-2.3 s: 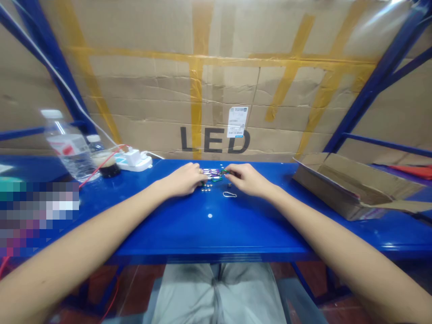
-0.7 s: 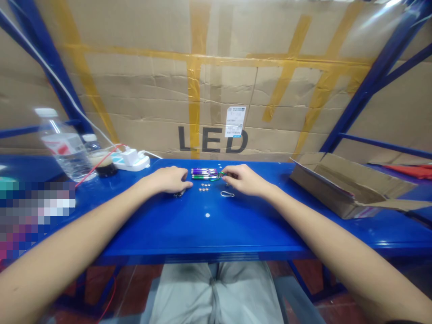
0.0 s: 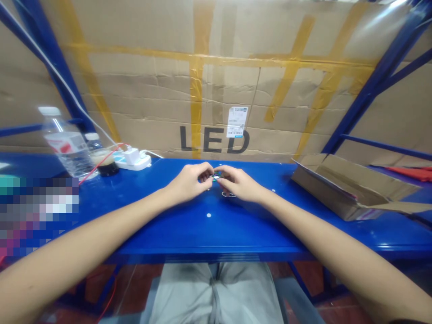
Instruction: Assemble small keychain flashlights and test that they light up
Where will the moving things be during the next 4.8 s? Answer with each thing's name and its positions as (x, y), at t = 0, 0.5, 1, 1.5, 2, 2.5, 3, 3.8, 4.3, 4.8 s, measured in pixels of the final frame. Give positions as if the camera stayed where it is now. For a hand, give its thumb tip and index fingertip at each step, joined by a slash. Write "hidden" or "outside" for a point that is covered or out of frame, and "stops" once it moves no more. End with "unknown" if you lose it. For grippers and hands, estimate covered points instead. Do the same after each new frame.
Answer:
green carabiner clip: (218, 176) (219, 175) (220, 174) (220, 173) (235, 160) (236, 172) (239, 188) (236, 189) stops
left hand: (211, 180)/(214, 177) (211, 180)/(213, 179) (215, 181)/(214, 182) (217, 180)/(217, 183) (213, 178)/(217, 176) (215, 182)/(216, 184) (222, 183)/(226, 186) (225, 186)/(222, 187) (228, 187)/(228, 186) (224, 186)/(225, 185)
right hand: (216, 180)/(212, 176) (219, 183)/(208, 178) (220, 177)/(214, 178) (219, 174)/(218, 174) (232, 165)/(235, 161) (231, 178)/(234, 178) (241, 191)/(243, 191) (244, 196)/(238, 187) (241, 195)/(238, 191) (242, 196)/(239, 192)

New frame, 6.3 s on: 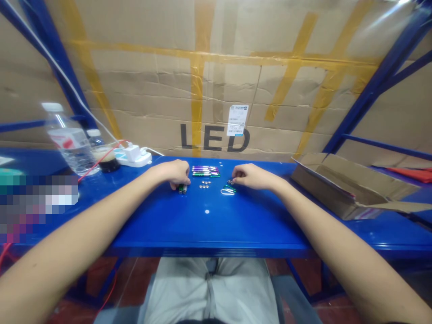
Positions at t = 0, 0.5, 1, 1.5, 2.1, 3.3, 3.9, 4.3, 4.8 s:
green flashlight barrel: (200, 176) (203, 176) (207, 166) (216, 166) (213, 168) (205, 171) (207, 175) hidden hidden
green carabiner clip: (215, 176) (215, 176) (218, 168) (228, 168) (227, 169) (232, 162) stops
left hand: (188, 184)/(185, 185) (200, 176)/(201, 175) (211, 169)/(212, 166) (219, 168)/(221, 167) (221, 170)/(219, 175) (214, 163)/(216, 163) (210, 176)/(213, 179) (204, 176)/(205, 183) (202, 174)/(205, 179)
right hand: (232, 181)/(233, 180) (234, 175)/(233, 176) (225, 171)/(222, 162) (229, 167)/(229, 172) (223, 170)/(225, 175) (229, 163)/(231, 167) (229, 165)/(230, 169) stops

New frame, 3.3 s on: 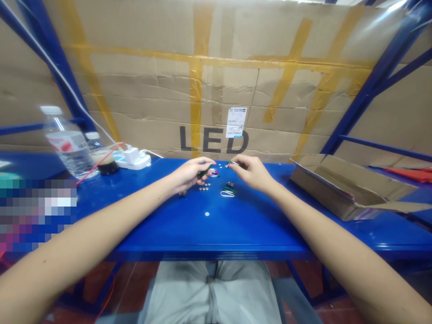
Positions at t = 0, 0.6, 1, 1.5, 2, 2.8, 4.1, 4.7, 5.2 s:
green flashlight barrel: (205, 173) (206, 177) hidden hidden hidden hidden (178, 191) stops
green carabiner clip: (232, 164) (232, 165) (231, 166) (231, 167) (232, 167) (232, 167) (230, 173) (227, 176) hidden
small flashlight end cap: (227, 167) (225, 168) (225, 169) (225, 169) (224, 170) (225, 170) (224, 177) (223, 181) (222, 181)
left hand: (214, 165)/(216, 165) (210, 178)/(213, 181) (204, 178)/(204, 185) (201, 176)/(205, 181) (197, 177)/(202, 182) unknown
right hand: (229, 165)/(230, 169) (229, 166)/(230, 170) (228, 168)/(228, 171) (228, 169)/(227, 172) (228, 169)/(227, 172) (228, 169)/(229, 174) (227, 174)/(227, 179) (226, 177)/(221, 181) (225, 179)/(221, 183)

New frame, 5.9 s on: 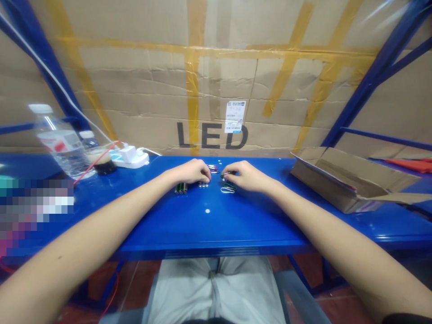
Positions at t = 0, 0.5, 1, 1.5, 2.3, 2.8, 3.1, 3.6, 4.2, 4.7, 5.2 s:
green carabiner clip: hidden hidden hidden hidden (224, 168) (224, 163) (226, 167) (224, 170) (234, 169) (239, 178) (240, 186)
small flashlight end cap: (223, 178) (223, 179) (223, 180) (223, 180) (220, 167) (220, 164) (221, 167) (222, 170) (216, 169) (228, 178) (229, 178)
left hand: (208, 181)/(211, 182) (207, 180)/(210, 182) (205, 178)/(209, 181) (206, 177)/(209, 180) (223, 173)/(218, 168) (219, 165)/(219, 164) (222, 166)/(221, 165) (222, 168)/(222, 166) (216, 168)/(217, 167) (225, 175)/(227, 178) (226, 175)/(228, 173)
right hand: (226, 175)/(221, 180) (225, 176)/(221, 180) (225, 176)/(221, 181) (225, 177)/(221, 181) (222, 167)/(228, 178) (224, 158)/(227, 160) (224, 161)/(228, 165) (222, 167)/(225, 170) (233, 168)/(237, 167) (239, 177)/(243, 177) (241, 186)/(246, 186)

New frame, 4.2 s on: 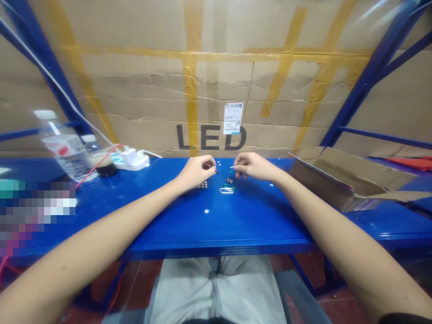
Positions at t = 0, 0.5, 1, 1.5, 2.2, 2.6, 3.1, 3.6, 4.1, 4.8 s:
black flashlight barrel: hidden hidden hidden hidden hidden hidden (203, 172) (202, 170) (216, 164) (217, 169)
green carabiner clip: (233, 169) (238, 178) (239, 186) (238, 187) (238, 187) (238, 187) (235, 189) stops
black carabiner with end cap: hidden hidden hidden hidden hidden hidden (212, 172) (212, 172) (229, 165) (231, 166)
small flashlight end cap: (215, 170) (227, 178) (228, 179) (226, 178) (226, 176) (224, 180) stops
left hand: (215, 169)/(216, 168) (224, 176)/(226, 179) (225, 175)/(227, 174) (222, 176)/(226, 180) (221, 178)/(225, 177) (203, 164)/(206, 166) (201, 174)/(202, 174) (203, 169)/(202, 167) (221, 167)/(220, 167) (224, 168)/(220, 174)
right hand: (232, 169)/(236, 168) (238, 177)/(241, 178) (240, 186)/(245, 186) (237, 180)/(234, 180) (229, 178)/(228, 179) (242, 181)/(242, 183) (237, 187)/(235, 186) (229, 169)/(228, 169) (221, 170)/(223, 171) (226, 170)/(225, 171)

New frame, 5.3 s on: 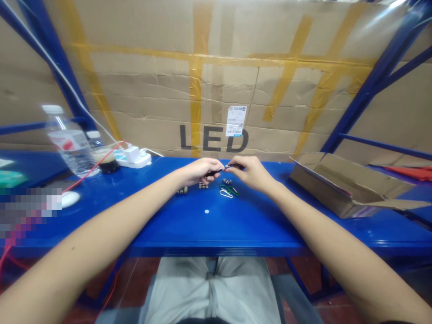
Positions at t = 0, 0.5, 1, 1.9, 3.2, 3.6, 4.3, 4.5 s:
black flashlight barrel: (213, 173) (203, 170) (206, 174) (205, 174) (172, 183) (174, 187) stops
left hand: (224, 167)/(223, 171) (206, 176)/(207, 178) (207, 177)/(208, 181) (206, 177)/(207, 180) (179, 185)/(173, 181) (178, 178)/(176, 178) (206, 177)/(206, 180) (206, 178)/(206, 181)
right hand: (228, 169)/(228, 170) (228, 169)/(230, 170) (229, 168)/(230, 169) (229, 170)/(229, 170) (228, 172)/(228, 172) (227, 173)/(226, 175) (216, 178)/(217, 181) (215, 179)/(216, 182)

